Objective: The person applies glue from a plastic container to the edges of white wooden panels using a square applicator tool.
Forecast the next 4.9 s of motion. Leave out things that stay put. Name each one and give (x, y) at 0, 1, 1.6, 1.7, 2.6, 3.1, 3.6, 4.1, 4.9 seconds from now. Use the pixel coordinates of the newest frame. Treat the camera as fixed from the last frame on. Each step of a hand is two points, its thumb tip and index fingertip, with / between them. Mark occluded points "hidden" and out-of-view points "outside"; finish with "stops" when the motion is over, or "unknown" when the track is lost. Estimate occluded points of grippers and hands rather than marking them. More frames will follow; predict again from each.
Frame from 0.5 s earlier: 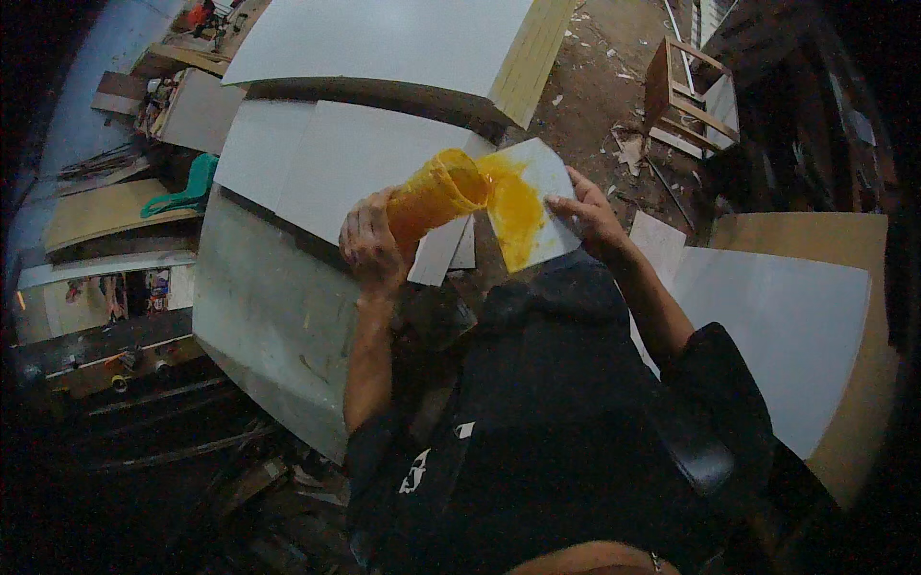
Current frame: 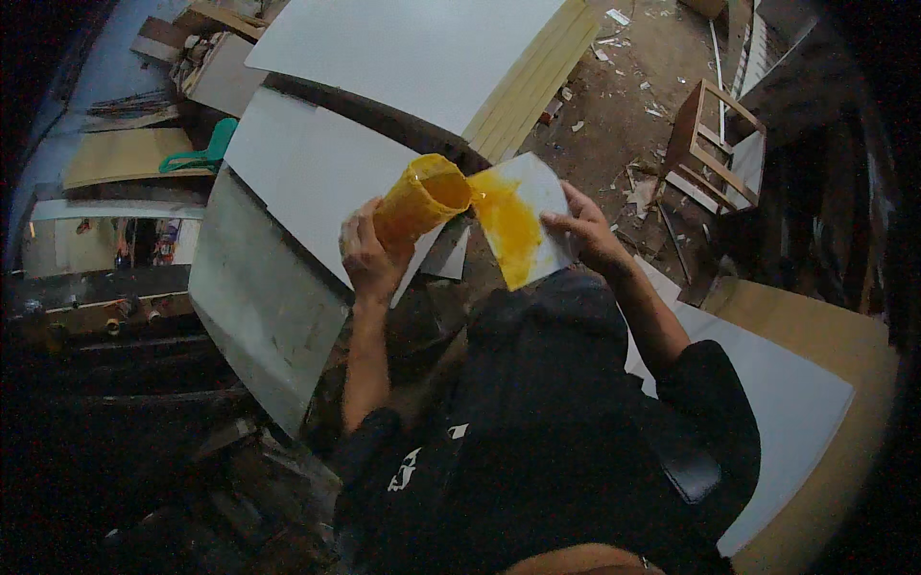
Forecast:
plastic container of yellow glue: (417, 204) (365, 251) (416, 294) (416, 295) (413, 286) (426, 276) (424, 285) (428, 293) (435, 292)
white square glue applicator: (521, 220) (518, 138) (523, 144) (520, 139) (532, 148) (550, 148) (529, 168) (526, 157) (500, 83)
left hand: (418, 229)/(384, 199) (441, 256)/(377, 234) (484, 298)/(429, 277) (485, 298)/(431, 277) (475, 293)/(423, 273) (489, 285)/(436, 266) (484, 296)/(429, 276) (487, 298)/(430, 277) (494, 297)/(441, 279)
right hand: (549, 210)/(541, 178) (548, 141)/(522, 134) (543, 154)/(520, 146) (543, 145)/(520, 138) (557, 158)/(528, 151) (571, 160)/(545, 148) (550, 182)/(529, 171) (542, 167)/(526, 156) (530, 71)/(507, 71)

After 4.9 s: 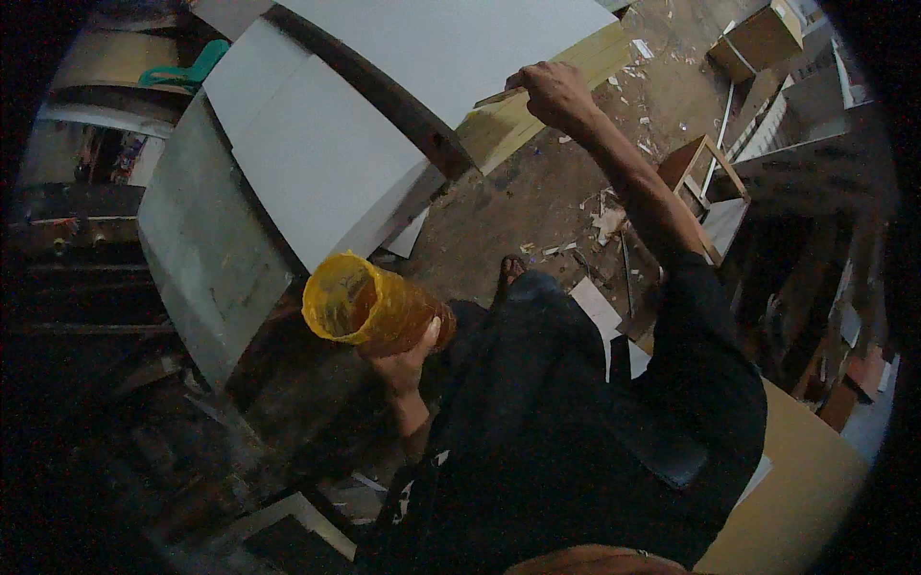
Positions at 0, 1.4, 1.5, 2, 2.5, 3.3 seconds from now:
white square glue applicator: (501, 96) (517, 184) (518, 193) (517, 167) (532, 174) (505, 175)
right hand: (537, 93)/(513, 85) (528, 198)/(516, 186) (526, 206)/(515, 195) (527, 179)/(516, 168) (538, 189)/(525, 179) (513, 191)/(500, 177)

